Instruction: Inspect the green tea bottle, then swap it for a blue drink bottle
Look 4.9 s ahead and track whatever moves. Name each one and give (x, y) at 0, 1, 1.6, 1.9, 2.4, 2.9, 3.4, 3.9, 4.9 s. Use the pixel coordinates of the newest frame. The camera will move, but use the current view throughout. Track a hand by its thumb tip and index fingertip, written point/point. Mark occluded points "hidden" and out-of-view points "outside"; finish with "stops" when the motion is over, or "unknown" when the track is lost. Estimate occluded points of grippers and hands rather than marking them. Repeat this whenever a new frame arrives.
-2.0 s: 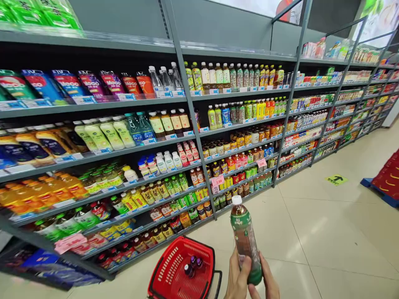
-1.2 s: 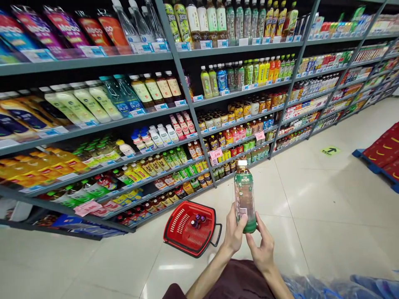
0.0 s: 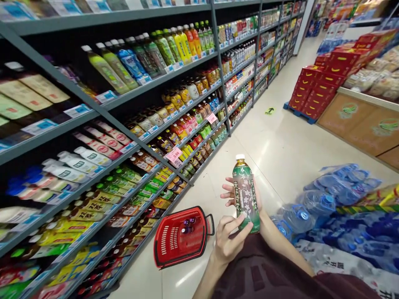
green tea bottle with white cap: (246, 196) (250, 188) (246, 189) (246, 189) (241, 188) (246, 200) (239, 200) (236, 199) (243, 200)
left hand: (242, 227)/(250, 224) (239, 221)/(239, 212) (233, 216)/(234, 209) (234, 217)/(234, 209) (241, 216)/(227, 201) (228, 218)/(248, 230) (222, 217)/(243, 224) (220, 215)/(238, 231) (242, 229)/(238, 216)
right hand: (250, 173)/(225, 179) (263, 174)/(243, 165) (259, 170)/(239, 167) (259, 171)/(239, 167) (258, 174)/(241, 167) (266, 175)/(236, 167) (261, 174)/(228, 170) (256, 172)/(225, 169) (257, 173)/(230, 166)

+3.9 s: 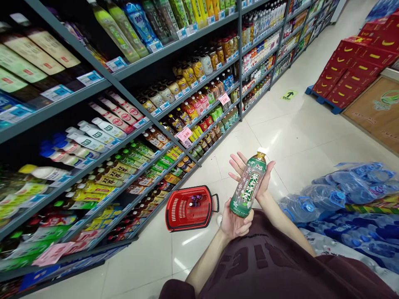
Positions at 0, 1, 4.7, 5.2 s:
green tea bottle with white cap: (249, 184) (255, 186) (149, 16) (149, 12)
left hand: (230, 197)/(248, 215) (252, 214)/(247, 200) (159, 26)/(147, 27) (166, 36)/(156, 31)

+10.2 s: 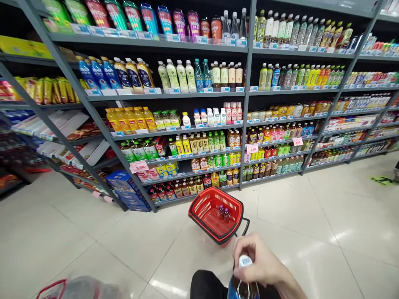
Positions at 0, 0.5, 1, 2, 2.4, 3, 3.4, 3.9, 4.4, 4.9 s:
blue drink bottle with white cap: (243, 291) outside outside outside (254, 298) outside outside (252, 298) (252, 286) (258, 290)
right hand: (236, 284)/(237, 273) (243, 255)/(228, 260) (247, 254)/(233, 257) (249, 256)/(238, 264) (257, 247)/(246, 252) (257, 250)/(244, 251) (255, 250)/(243, 247) (259, 250)/(251, 250) (263, 243)/(256, 242) (265, 247)/(258, 243)

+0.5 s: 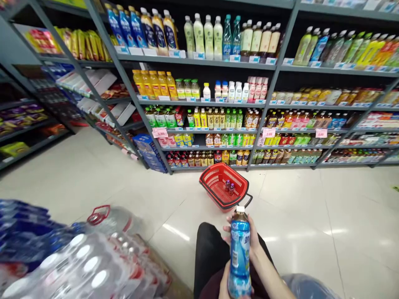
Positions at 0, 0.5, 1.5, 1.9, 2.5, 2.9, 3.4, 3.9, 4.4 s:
blue drink bottle with white cap: (240, 253) (245, 252) (249, 253) (249, 243) (248, 244) (248, 246) (248, 243) (249, 235) (253, 239)
left hand: (245, 287)/(240, 256) outside/(239, 258) outside/(240, 254) (251, 290)/(234, 258) (250, 292)/(231, 259) (234, 291)/(245, 269) (226, 268)/(237, 255) (240, 265)/(226, 247) (237, 264)/(233, 253)
right hand: (245, 213)/(232, 214) (248, 214)/(237, 213) (250, 215)/(239, 219) (258, 211)/(248, 212) (259, 212)/(247, 210) (258, 211)/(247, 208) (261, 212)/(254, 211) (265, 208)/(259, 207) (267, 210)/(261, 208)

